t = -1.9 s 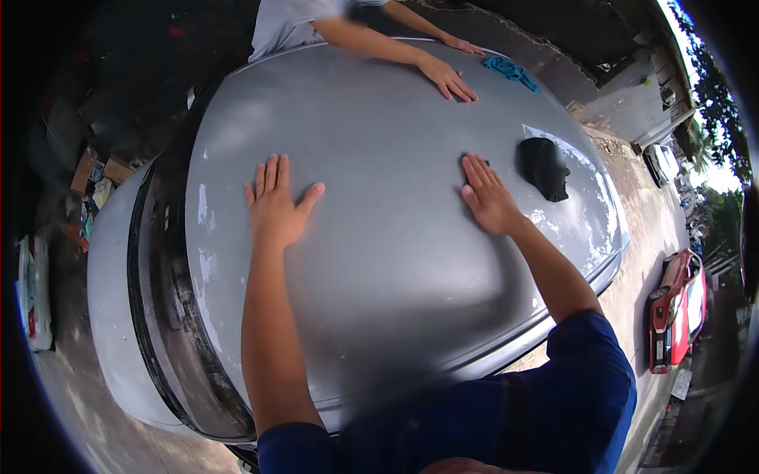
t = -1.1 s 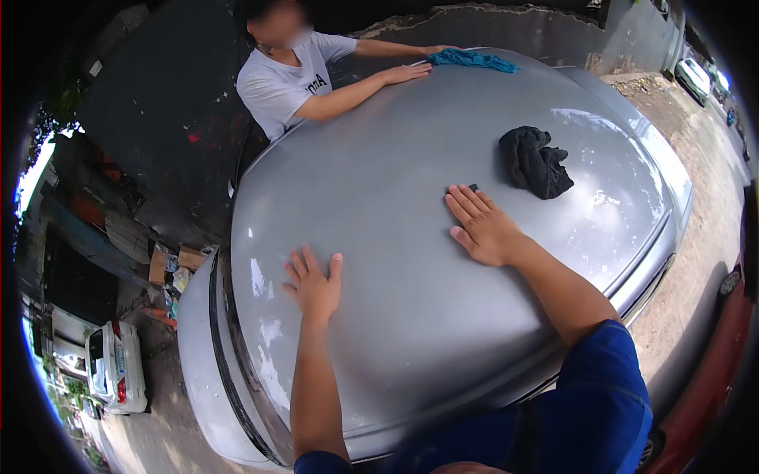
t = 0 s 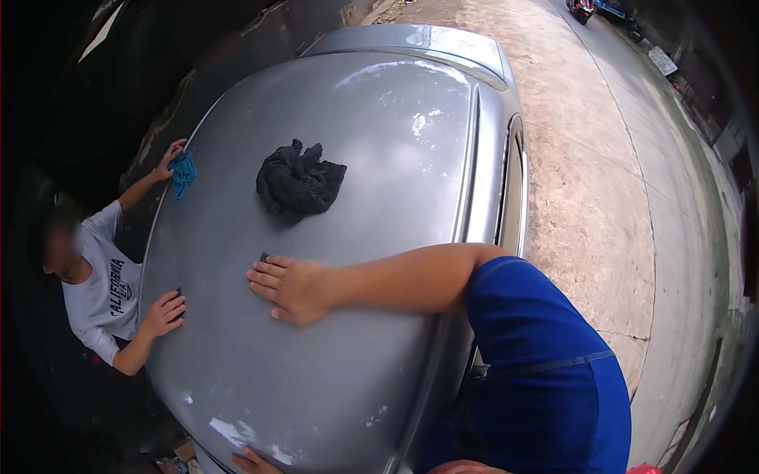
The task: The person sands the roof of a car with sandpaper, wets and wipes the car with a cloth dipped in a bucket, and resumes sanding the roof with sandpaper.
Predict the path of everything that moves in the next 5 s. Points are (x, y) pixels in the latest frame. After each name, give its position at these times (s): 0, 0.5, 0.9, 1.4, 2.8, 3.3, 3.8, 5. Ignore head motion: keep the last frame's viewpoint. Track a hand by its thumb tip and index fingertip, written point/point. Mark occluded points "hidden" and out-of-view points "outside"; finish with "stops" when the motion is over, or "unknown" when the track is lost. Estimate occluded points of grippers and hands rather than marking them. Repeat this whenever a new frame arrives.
small dark sandpaper piece: (264, 258) hidden hidden hidden (250, 282) (262, 286) hidden (287, 231)
left hand: (248, 450)/(236, 456) (285, 458)/(262, 465) (300, 459)/(272, 466) outside outside (327, 462)/(290, 473) unknown

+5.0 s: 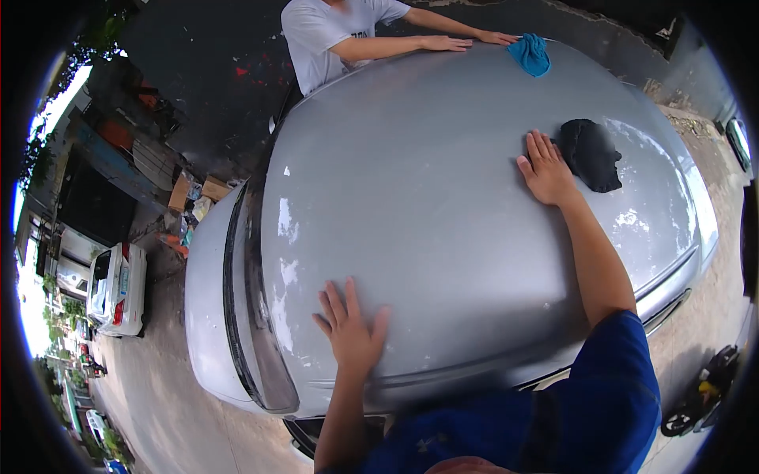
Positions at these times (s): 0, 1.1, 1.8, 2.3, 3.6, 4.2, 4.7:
small dark sandpaper piece: (548, 142) (543, 128) (351, 158) (521, 121) (328, 261) (394, 153) (421, 166)
left hand: (387, 310)/(348, 281) (357, 352)/(314, 333) (356, 353)/(315, 335) unknown
right hand: (521, 157)/(532, 134) (509, 128)/(528, 115) (331, 186)/(335, 165) (486, 126)/(503, 110) (339, 307)/(323, 279) (378, 185)/(378, 157) (404, 205)/(405, 173)

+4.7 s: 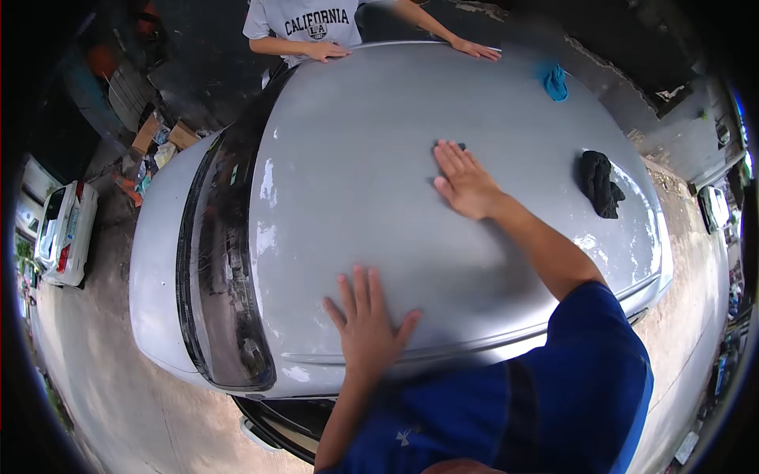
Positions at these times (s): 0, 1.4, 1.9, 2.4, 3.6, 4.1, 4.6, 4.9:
small dark sandpaper piece: (460, 147) (457, 209) (387, 258) (633, 264) (521, 127) (426, 132) (512, 166) (538, 155)
left hand: (415, 309)/(369, 270) (412, 316)/(383, 277) (356, 309)/(332, 276) (406, 298)/(366, 265) (362, 318)/(315, 293) (357, 323)/(311, 297) (361, 318)/(314, 293) (399, 300)/(363, 264)
right hand: (437, 179)/(440, 149) (439, 257)/(438, 216) (383, 320)/(367, 281) (616, 247)/(629, 244) (508, 148)/(512, 128) (420, 155)/(422, 129) (495, 187)/(503, 162) (571, 175)/(582, 166)

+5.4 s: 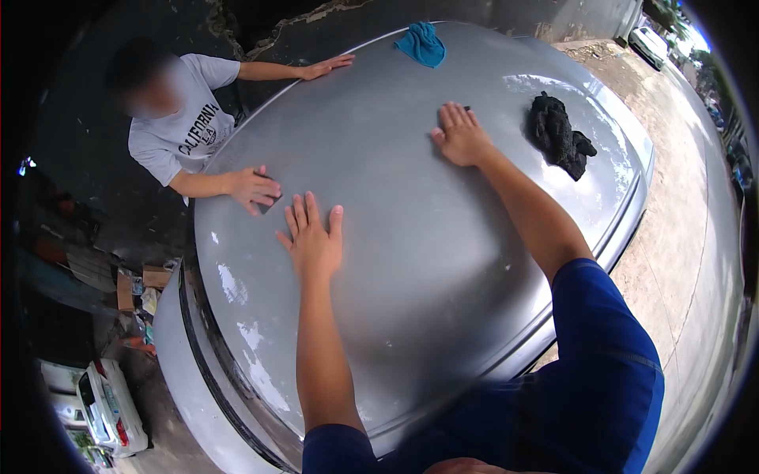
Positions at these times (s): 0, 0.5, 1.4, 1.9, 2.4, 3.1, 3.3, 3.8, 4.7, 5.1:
small dark sandpaper piece: (466, 110) (365, 176) (507, 128) (486, 168) (523, 231) (467, 340) (568, 275) (523, 315) (609, 355) (619, 411)
left hand: (339, 215)/(306, 199) (292, 265)/(260, 252) unknown
right hand: (434, 138)/(442, 115) (359, 201)/(361, 169) (463, 151)/(475, 128) (454, 207)/(462, 172) (510, 246)/(522, 209) (459, 353)/(474, 309) (529, 304)/(545, 268) (497, 348)/(506, 308) (606, 373)/(611, 347) (617, 418)/(620, 410)

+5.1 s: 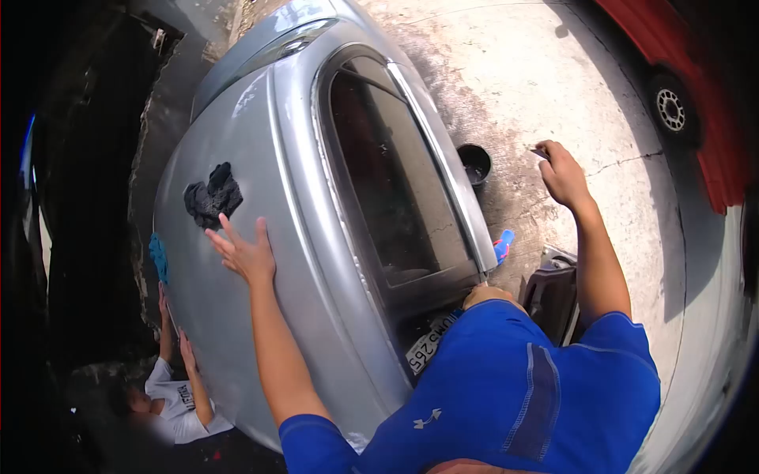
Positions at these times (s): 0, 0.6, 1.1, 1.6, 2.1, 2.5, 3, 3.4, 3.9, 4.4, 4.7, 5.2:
small dark sandpaper piece: (540, 153) (611, 208) (565, 164) (529, 136) (501, 118) (488, 179) (457, 203) (443, 169) (422, 125) (409, 101) (413, 78) hidden
black cloth: (212, 198) (218, 188) (264, 181) (288, 189) (363, 185) (488, 198) (454, 235) (448, 254) (433, 157) (421, 137) (417, 109) (469, 128)
silver car front door: (553, 296) (553, 296) (553, 296) (553, 296) (553, 296) (553, 296) (553, 296) (553, 296) (570, 310) (571, 312) (558, 291) (474, 272)
left hand: (260, 221)/(221, 217) (242, 181)/(219, 197) (293, 179)/(264, 187) (311, 177)/(282, 175) (397, 175)/(381, 186) (494, 187)/(476, 201) (469, 226)/(448, 245) (458, 247)/(437, 250) (575, 370)/(576, 373) (597, 402)/(592, 382) (641, 338)/(611, 331) (452, 306)/(437, 322)
right hand: (545, 161)/(541, 149) (617, 207)/(616, 208) (609, 190)/(611, 191) (556, 197)/(556, 196) (499, 115)/(491, 120) (496, 184)/(483, 190) (466, 213)/(445, 220) (473, 239)/(458, 243) (429, 135)/(408, 137) (414, 110)/(396, 109) (420, 88)/(410, 87) (477, 121)/(471, 119)

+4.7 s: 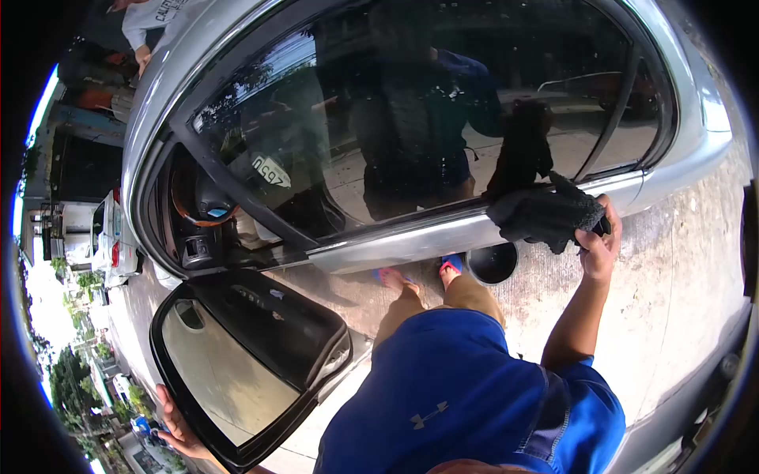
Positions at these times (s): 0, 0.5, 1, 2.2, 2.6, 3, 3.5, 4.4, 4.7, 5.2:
small dark sandpaper piece: (604, 224) hidden hidden hidden (598, 352) (645, 311) (686, 260) (676, 230) (676, 209) (676, 198)
black cloth: (548, 213) (520, 279) (485, 265) (646, 265) hidden hidden hidden hidden hidden hidden
silver car front door: (247, 359) (288, 260) hidden (241, 271) stops
silver car rear door: (433, 178) (433, 178) (433, 178) (433, 178) (433, 178) (433, 178) (477, 144) (452, 257) (469, 316) (468, 320)
left hand: (162, 432)/(168, 408) (118, 249)/(119, 227) (378, 347)/(367, 337) (663, 282)/(665, 264) unknown
right hand: (583, 230)/(588, 212) (526, 294)/(533, 286) (490, 267)/(494, 265) (632, 268)/(635, 259) (612, 343)/(607, 345) (584, 387)/(572, 391) (687, 249)/(684, 253) (676, 220)/(667, 221) (679, 204)/(666, 197) (678, 198)/(666, 196)

